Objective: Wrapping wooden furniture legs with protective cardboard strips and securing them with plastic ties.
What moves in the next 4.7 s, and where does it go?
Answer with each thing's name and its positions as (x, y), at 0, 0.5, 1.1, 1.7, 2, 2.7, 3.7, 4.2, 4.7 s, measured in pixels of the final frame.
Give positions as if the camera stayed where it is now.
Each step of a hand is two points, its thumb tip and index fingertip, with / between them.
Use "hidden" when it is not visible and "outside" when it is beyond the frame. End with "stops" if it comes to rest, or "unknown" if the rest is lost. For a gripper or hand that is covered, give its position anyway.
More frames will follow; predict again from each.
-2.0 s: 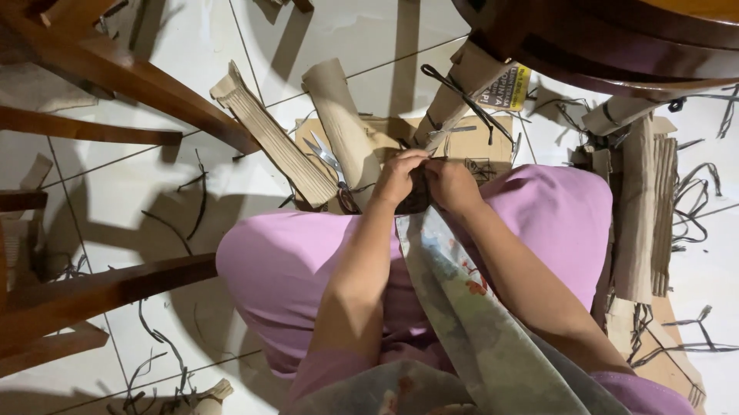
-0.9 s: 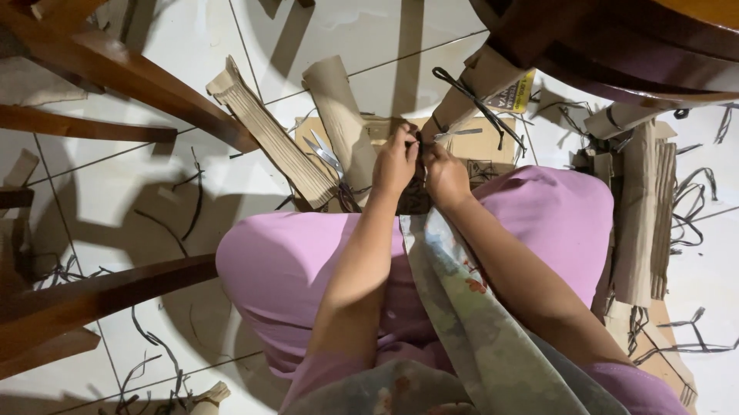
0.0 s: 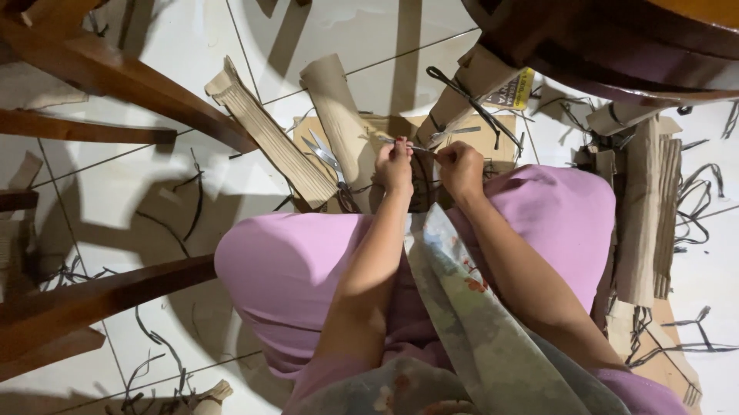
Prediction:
left hand: (400, 138)/(404, 140) (404, 136)/(410, 140) (431, 151)/(420, 147) (431, 150)/(422, 144) (427, 154)/(421, 146) (422, 155)/(416, 149) (417, 155)/(419, 148) (424, 158)/(422, 154) (425, 157)/(427, 154)
right hand: (438, 154)/(438, 153) (445, 148)/(444, 148) (443, 159)/(438, 156) (424, 169)/(424, 169) (430, 156)/(434, 157) (423, 152)/(426, 149) (424, 153)/(428, 152) (424, 157)/(425, 158) (425, 149)/(424, 160)

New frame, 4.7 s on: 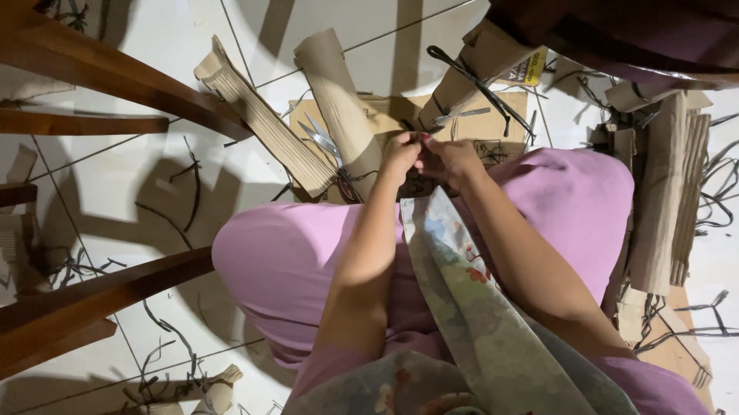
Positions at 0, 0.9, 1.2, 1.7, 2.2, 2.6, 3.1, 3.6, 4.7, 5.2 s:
curled corrugated cardboard strip: (339, 106) (339, 106) (339, 106) (339, 106) (339, 106) (329, 106) (315, 93) (324, 95) (358, 131) (368, 129)
black plastic tie: (420, 136) (427, 130) (419, 135) (352, 178) (371, 145) (344, 172) (339, 129) (350, 137) (417, 127) (413, 125)
wooden chair with bare round seat: (641, 23) (641, 23) (641, 23) (641, 23) (641, 23) (641, 23) (641, 23) (641, 23) (641, 23) outside
left hand: (425, 142)/(428, 138) (411, 122)/(415, 121) (407, 128)/(406, 124) (311, 177)/(320, 173) (295, 157)/(310, 153) (294, 154)/(306, 149) (311, 149)/(302, 142) (329, 112)/(306, 93) (329, 135)/(337, 135) (350, 130)/(355, 123)
right hand: (424, 135)/(423, 146) (442, 135)/(439, 137) (427, 149)/(422, 160) (372, 187)/(377, 174) (378, 142)/(378, 148) (344, 201)/(360, 142) (358, 138)/(363, 131) (376, 152)/(380, 137) (437, 121)/(454, 95) (436, 119)/(451, 92)

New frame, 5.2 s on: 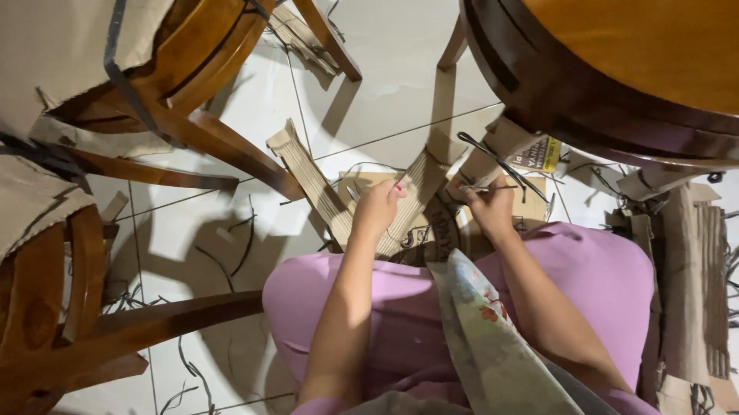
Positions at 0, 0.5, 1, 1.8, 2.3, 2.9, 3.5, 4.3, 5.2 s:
curled corrugated cardboard strip: (411, 194) (397, 185) (336, 197) (354, 206) (364, 201) (606, 152) outside (598, 154) (426, 169)
black plastic tie: (448, 194) (419, 194) (379, 236) (396, 233) (405, 263) (473, 238) (491, 229) (511, 218) hidden
wooden chair with bare round seat: (629, 52) (599, 32) (572, 18) (541, 46) outside stops
left hand: (397, 193)/(401, 188) (396, 213)/(382, 205) (335, 215)/(335, 216) (354, 215)/(363, 224) (399, 247)/(400, 238) (449, 235)/(464, 207) (552, 228)/(532, 186) (542, 221)/(445, 177) (391, 180)/(311, 148)
right hand: (467, 191)/(480, 170) (435, 174)/(448, 158) (402, 161)/(417, 155) (364, 164)/(383, 153) (400, 269)/(388, 229) (508, 239)/(516, 218) (640, 190)/(665, 235) (551, 189)/(589, 174) (434, 211)/(467, 193)

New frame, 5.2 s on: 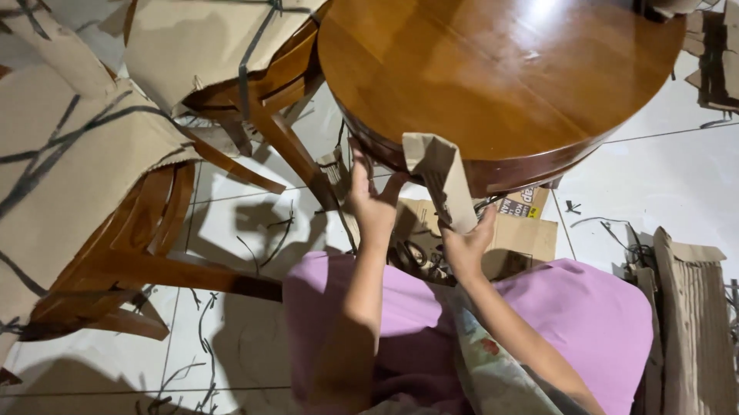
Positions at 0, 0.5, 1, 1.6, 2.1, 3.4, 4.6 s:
curled corrugated cardboard strip: (442, 182) (444, 176) (507, 180) (527, 215) (526, 214) (424, 176) (627, 122)
wooden chair with bare round seat: (502, 58) (502, 58) (502, 58) (502, 58) (502, 58) (502, 58) (439, 67)
wooden chair with cardboard-covered seat: (225, 40) (225, 40) (238, 63) (244, 51) (232, 41) (219, 18) (219, 18)
left hand: (412, 174)/(359, 142) (353, 158)/(323, 133) (309, 162)/(282, 163) (300, 149)/(280, 152) (282, 146)/(261, 144) (295, 154)/(267, 136) (432, 218)/(398, 201)
right hand: (444, 218)/(474, 205) (428, 211)/(461, 198) (431, 207)/(456, 192) (447, 221)/(489, 202) (439, 218)/(477, 201) (374, 205)/(396, 190) (543, 158)/(563, 124)

